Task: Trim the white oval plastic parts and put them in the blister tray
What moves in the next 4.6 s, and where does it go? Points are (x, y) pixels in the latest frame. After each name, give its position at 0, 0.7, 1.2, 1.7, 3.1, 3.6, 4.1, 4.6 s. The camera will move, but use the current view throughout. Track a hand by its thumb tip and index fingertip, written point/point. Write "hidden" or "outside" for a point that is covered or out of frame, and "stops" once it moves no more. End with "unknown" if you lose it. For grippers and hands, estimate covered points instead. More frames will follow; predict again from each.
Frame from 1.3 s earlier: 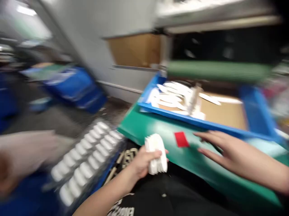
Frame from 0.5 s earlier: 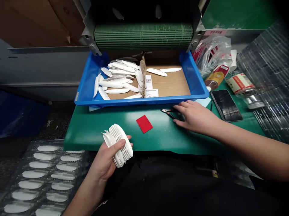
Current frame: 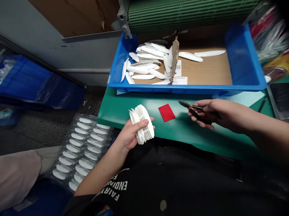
stack of white oval plastic parts: (142, 124) (141, 119) (142, 119) (142, 117) (144, 113) (141, 116) (142, 115) (143, 110)
small cutting pliers: (192, 110) (160, 119) (161, 122) (160, 119) (164, 112) (161, 118) (160, 121) (162, 111)
left hand: (150, 121)/(148, 114) (149, 116)/(148, 114) (151, 116)/(147, 114) (152, 114)/(147, 111) (153, 110)/(147, 105) (150, 112)/(146, 108) (153, 112)/(149, 108) (153, 106)/(148, 103)
right hand: (199, 112)/(194, 117) (164, 123)/(160, 118) (163, 125)/(159, 119) (163, 121)/(160, 118) (165, 114)/(161, 109) (161, 121)/(157, 115) (160, 123)/(158, 119) (164, 113)/(160, 108)

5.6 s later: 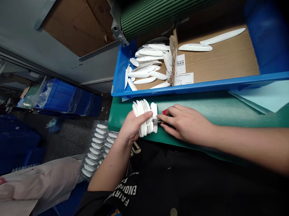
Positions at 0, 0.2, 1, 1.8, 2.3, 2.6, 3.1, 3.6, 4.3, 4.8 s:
stack of white oval plastic parts: (143, 117) (144, 117) (141, 115) (144, 117) (145, 113) (145, 112) (139, 112) (145, 114) (145, 112) (143, 110)
small cutting pliers: (163, 121) (163, 121) (165, 114) (163, 121) (165, 114) (164, 115) (163, 117) (163, 119) (164, 114) (165, 112)
left hand: (154, 112)/(151, 108) (155, 112)/(151, 108) (154, 110)/(149, 107) (156, 111)/(153, 108) (155, 106)/(152, 106) (156, 106)/(152, 102) (150, 106)/(147, 104) (155, 108)/(152, 105) (155, 105)/(153, 103) (153, 104)/(151, 103)
right hand: (163, 125)/(159, 117) (163, 125)/(159, 117) (166, 117)/(161, 111) (164, 125)/(160, 118) (166, 117)/(160, 111) (165, 119)/(161, 113) (164, 121)/(160, 114) (162, 122)/(160, 115) (164, 118)/(160, 112) (167, 116)/(162, 109)

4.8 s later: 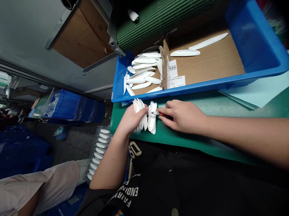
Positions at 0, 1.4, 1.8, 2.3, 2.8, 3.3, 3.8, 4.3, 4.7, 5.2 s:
small cutting pliers: (161, 114) (160, 116) (162, 112) (158, 120) (158, 122) (157, 118) (159, 115) (157, 122) stops
left hand: (149, 107)/(147, 106) (147, 106)/(147, 103) (143, 108)/(142, 102) (146, 107)/(144, 100) (146, 109)/(148, 107) (144, 109)/(143, 109) (140, 111)/(139, 114) (146, 111)/(146, 108) (147, 110)/(147, 108) (144, 107)/(142, 111)
right hand: (162, 118)/(158, 112) (160, 119)/(155, 113) (162, 115)/(157, 109) (158, 124)/(154, 118) (159, 125)/(156, 118) (158, 121)/(155, 115) (160, 118)/(155, 112) (157, 124)/(153, 118) (157, 125)/(154, 118) (159, 122)/(153, 115)

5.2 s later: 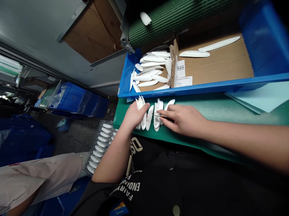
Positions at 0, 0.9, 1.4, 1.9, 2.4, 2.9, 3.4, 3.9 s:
stack of white oval plastic parts: (142, 111) (148, 114) (147, 113) (146, 111) (138, 111) (144, 114) (148, 114) (148, 114)
left hand: (149, 103)/(146, 107) (153, 101)/(153, 108) (152, 99)/(152, 107) (151, 100)/(149, 106) (147, 100)/(145, 106) (145, 99)/(149, 107) (149, 98)/(154, 107) (149, 98)/(154, 107)
right hand: (163, 119)/(157, 112) (160, 123)/(157, 116) (160, 124)/(158, 117) (162, 119)/(158, 112) (165, 117)/(160, 110) (161, 122)/(157, 115) (160, 123)/(155, 115) (159, 123)/(155, 116)

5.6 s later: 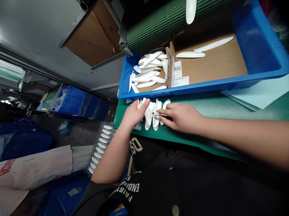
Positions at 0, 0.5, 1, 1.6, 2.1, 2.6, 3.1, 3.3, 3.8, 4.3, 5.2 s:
stack of white oval plastic parts: (142, 110) (141, 114) (146, 114) (147, 113) (144, 109) (143, 108) (140, 108) (141, 108) (137, 109) (134, 109) (144, 111)
small cutting pliers: (162, 115) (159, 117) (158, 120) (158, 120) (159, 118) (159, 116) (158, 117) (158, 118) (162, 112) (163, 113) (158, 122)
left hand: (148, 101)/(144, 109) (142, 104)/(146, 105) (146, 102)/(150, 104) (148, 102)/(150, 105) (149, 101)/(147, 106) (147, 101)/(145, 104) (145, 101)/(144, 103) (147, 101)/(145, 104) (142, 102)/(141, 106) (141, 105)/(140, 109) (148, 109)/(149, 110)
right hand: (162, 118)/(158, 112) (159, 121)/(154, 115) (158, 123)/(155, 116) (159, 123)/(157, 118) (159, 122)/(158, 117) (160, 120)/(155, 115) (159, 121)/(154, 114) (158, 121)/(154, 114) (162, 115)/(157, 110) (162, 116)/(158, 110) (159, 125)/(157, 119)

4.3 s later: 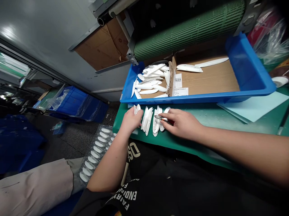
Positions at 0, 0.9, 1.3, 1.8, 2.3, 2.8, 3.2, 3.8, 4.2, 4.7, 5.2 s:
stack of white oval plastic parts: (137, 113) (146, 116) (146, 115) (145, 114) (146, 114) (146, 114) (145, 115) (146, 116) (142, 116) (137, 115) (145, 125)
small cutting pliers: (164, 119) (159, 127) (160, 128) (160, 126) (160, 127) (159, 127) (160, 127) (160, 128) (163, 122) (162, 122) (161, 128)
left hand: (143, 110)/(142, 114) (150, 114)/(151, 115) (151, 114)/(151, 116) (150, 113)/(150, 115) (150, 113)/(150, 115) (152, 113)/(150, 115) (151, 113)/(149, 115) (153, 112)/(150, 115) (147, 110)/(143, 114) (140, 113)/(140, 113) (148, 120)/(148, 117)
right hand: (163, 122)/(159, 116) (159, 130)/(157, 124) (159, 130)/(158, 126) (160, 130)/(156, 123) (159, 130)/(156, 124) (158, 131)/(157, 127) (159, 130)/(155, 123) (159, 131)/(157, 125) (161, 125)/(157, 119) (162, 126)/(157, 120) (162, 131)/(156, 124)

